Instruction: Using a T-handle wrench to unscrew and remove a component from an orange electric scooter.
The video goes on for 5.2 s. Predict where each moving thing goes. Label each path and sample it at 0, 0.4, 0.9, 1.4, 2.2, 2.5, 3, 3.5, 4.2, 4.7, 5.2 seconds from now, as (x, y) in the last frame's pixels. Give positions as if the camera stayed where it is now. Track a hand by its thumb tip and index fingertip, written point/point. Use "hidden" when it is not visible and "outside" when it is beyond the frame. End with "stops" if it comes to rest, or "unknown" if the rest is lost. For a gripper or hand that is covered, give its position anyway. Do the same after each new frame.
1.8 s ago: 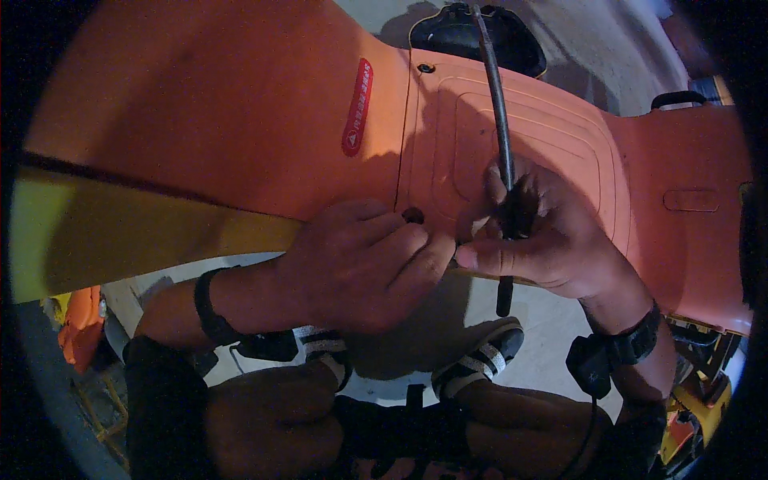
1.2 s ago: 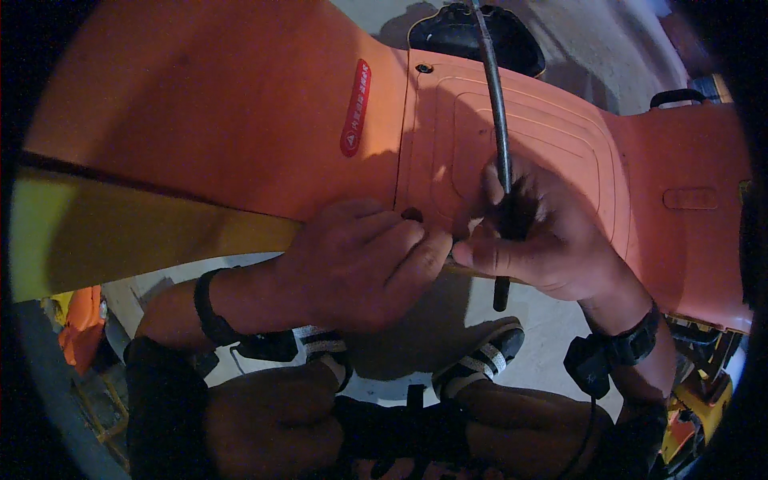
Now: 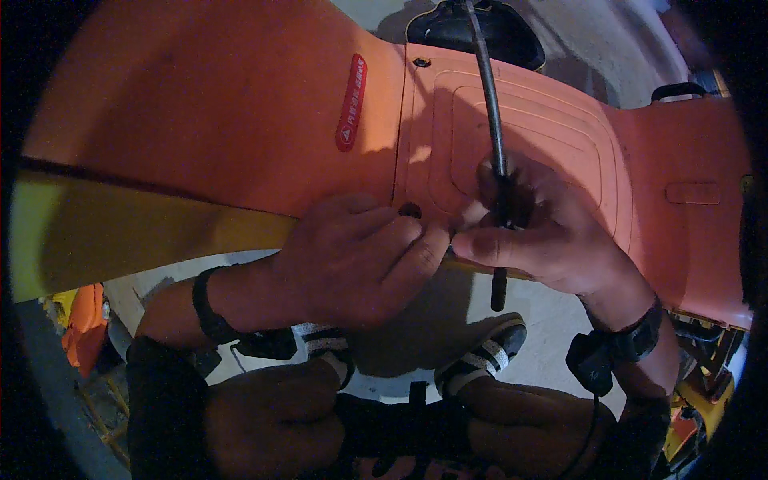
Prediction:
metal T-handle wrench: (498, 162) (501, 163) (503, 164) (505, 166) (496, 166) (500, 166) (504, 166) (501, 169) (506, 169) (512, 160) (515, 175)
small dark bolt with washer: (451, 245) (456, 242) (452, 247) (453, 252) (460, 246) (459, 254) (458, 249) (457, 256) (456, 258) (459, 254) (504, 306)
left hand: (404, 262)/(433, 233) (403, 263)/(433, 235) (405, 264)/(435, 235) (404, 268)/(432, 241) (410, 268)/(439, 235) (407, 268)/(434, 238) (407, 270)/(435, 239) (408, 273)/(437, 243) (406, 274)/(437, 244) (407, 273)/(440, 244) (438, 294)/(445, 264)
right hand: (462, 259)/(479, 190) (468, 264)/(487, 200) (465, 256)/(492, 198) (467, 253)/(496, 204) (468, 239)/(488, 214) (466, 248)/(486, 214) (474, 274)/(490, 204) (474, 275)/(477, 202) (474, 270)/(498, 210) (479, 272)/(506, 192) (517, 320)/(525, 219)

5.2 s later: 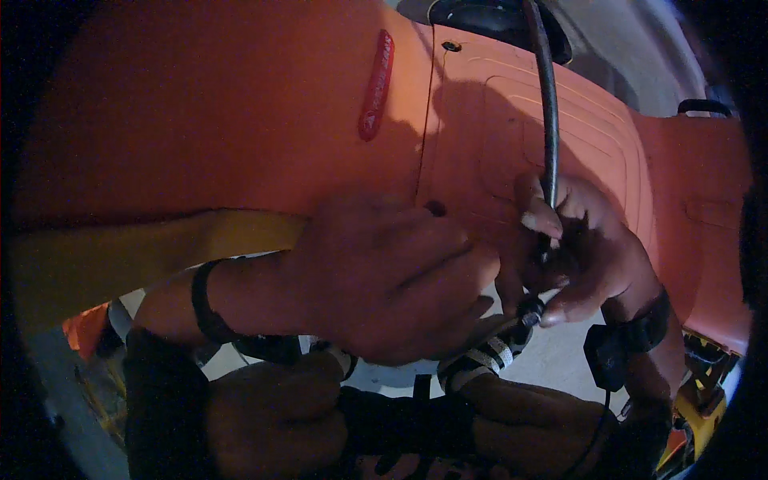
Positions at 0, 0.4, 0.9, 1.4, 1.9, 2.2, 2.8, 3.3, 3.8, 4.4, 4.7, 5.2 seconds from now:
metal T-handle wrench: (551, 180) (539, 206) (548, 206) (545, 199) (547, 213) (550, 218) (568, 243) (538, 215) (549, 191) (549, 184) (546, 175) (549, 170)
small dark bolt with washer: (529, 313) (520, 352) (523, 352) (513, 337) (514, 336) (515, 341) (530, 355) (510, 320) (509, 308) (507, 291) (497, 276) (495, 270)
left hand: (464, 296)/(476, 267) (493, 306)/(466, 267) (481, 299)/(492, 250) (478, 305)/(471, 276) outside/(463, 472) outside outside (454, 445)/(487, 444) (475, 310)/(515, 286) (464, 298)/(493, 272) (443, 284)/(471, 266) (443, 285)/(474, 264)
right hand: (541, 328)/(557, 227) (542, 363)/(542, 276) (548, 363)/(542, 289) (529, 359)/(540, 253) (524, 357)/(543, 251) (516, 372)/(548, 265) (535, 381)/(556, 271) (523, 343)/(531, 237) (524, 321)/(537, 216) (515, 305)/(541, 206) (502, 290)/(541, 200) (504, 287)/(536, 199)

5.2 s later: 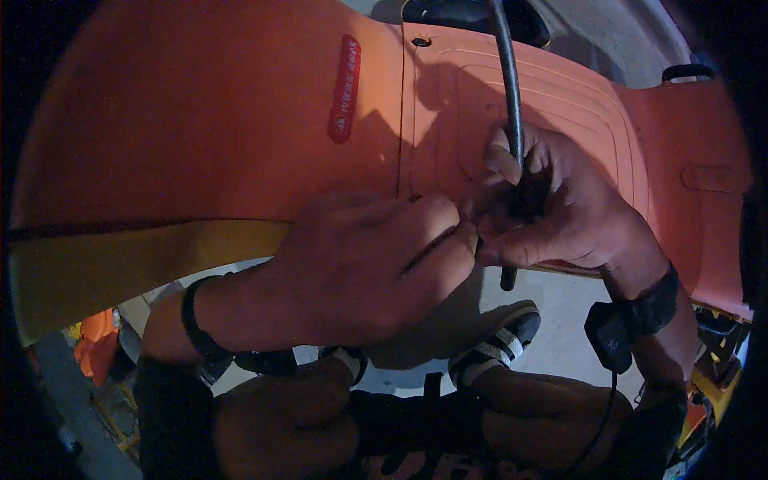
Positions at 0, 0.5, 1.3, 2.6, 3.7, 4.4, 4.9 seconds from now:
metal T-handle wrench: (516, 146) (520, 148) (512, 146) (626, 118) (559, 156) (549, 152) (541, 153)
small dark bolt with washer: (478, 244) (480, 250) (485, 261) (504, 214) (522, 216) (505, 221) (504, 240)
left hand: (431, 264)/(456, 239) (436, 273)/(467, 239) (435, 277)/(468, 242) (482, 204)/(464, 215) (509, 232)/(503, 204) (484, 246)/(474, 220) (484, 264)/(489, 220)
right hand: (489, 260)/(508, 174) (496, 279)/(518, 172) (495, 282)/(512, 177) (511, 244)/(581, 170) (542, 217)/(553, 193) (513, 229)/(544, 185) (508, 259)/(538, 191)

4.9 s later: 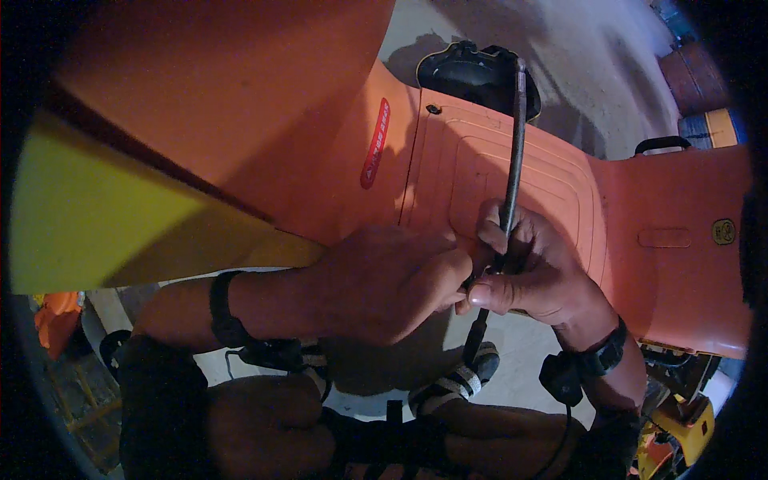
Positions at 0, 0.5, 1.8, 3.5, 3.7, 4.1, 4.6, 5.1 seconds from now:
metal T-handle wrench: (509, 214) (517, 206) (560, 190) (554, 193) (552, 191) (551, 194) (546, 195) (535, 199)
small dark bolt with washer: (469, 282) (471, 278) (468, 260) (469, 258) (469, 258) (469, 262) stops
left hand: (450, 303)/(459, 264) (447, 298)/(464, 254) (461, 272)/(452, 256) (454, 275)/(450, 254) (447, 274)/(448, 253) (442, 276)/(454, 254) (436, 281)/(457, 255) (440, 283)/(459, 255)
right hand: (471, 296)/(503, 244) (475, 299)/(505, 231) (474, 291)/(533, 220) (476, 280)/(532, 219) (477, 282)/(530, 217) (476, 282)/(531, 222) (476, 281)/(528, 224) (480, 266)/(524, 225)

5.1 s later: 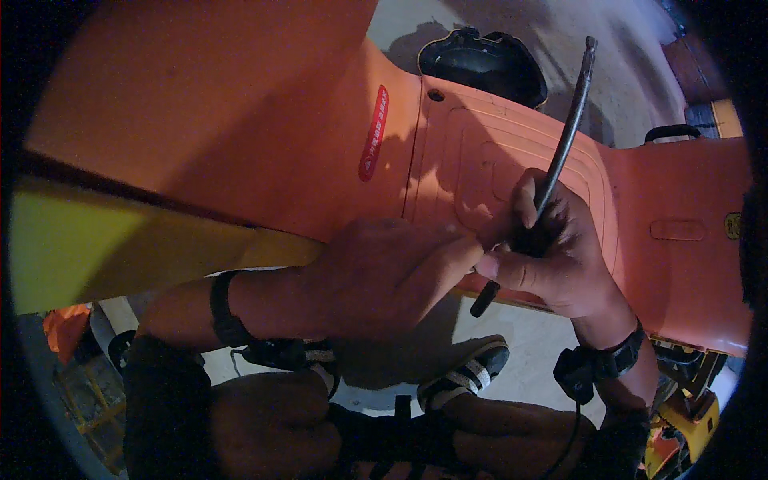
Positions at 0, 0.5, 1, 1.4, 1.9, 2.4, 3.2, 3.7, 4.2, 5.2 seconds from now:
metal T-handle wrench: (546, 192) (544, 196) (551, 195) (554, 195) (548, 194) (547, 195) (549, 194) (558, 193) (554, 194) (572, 211)
left hand: (444, 282)/(464, 252) (456, 285)/(476, 235) (454, 284)/(474, 243) (462, 284)/(479, 244) (457, 282)/(470, 249) (454, 288)/(461, 253) (455, 285)/(460, 251) (456, 283)/(460, 252) (459, 280)/(461, 247) (469, 288)/(469, 259)
right hand: (487, 266)/(534, 220) (492, 259)/(534, 223) (495, 268)/(544, 223) (497, 277)/(543, 215) (492, 275)/(539, 213) (494, 273)/(539, 214) (495, 263)/(540, 219) (493, 267)/(545, 214) (488, 260)/(543, 225) (495, 279)/(548, 238)

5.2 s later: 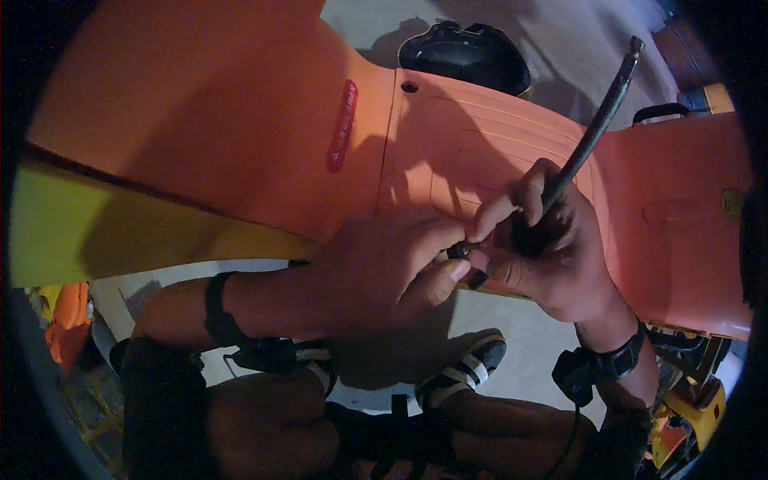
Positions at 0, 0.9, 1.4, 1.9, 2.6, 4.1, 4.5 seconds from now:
metal T-handle wrench: (558, 187) (535, 250) (494, 222) (522, 258) (507, 229) (504, 241) (506, 241)
small dark bolt with washer: (460, 251) (472, 286) (424, 273) (442, 291) (437, 284) (425, 286) (427, 287)
left hand: (456, 274)/(454, 244) (449, 303)/(468, 272) (408, 295)/(432, 247) (409, 301)/(434, 272) (414, 293)/(432, 257) stops
right hand: (482, 263)/(535, 217) (487, 278)/(516, 276) (432, 268)/(478, 254) (450, 306)/(488, 289) (451, 296)/(489, 261) (439, 293)/(475, 277) (441, 302)/(480, 279)

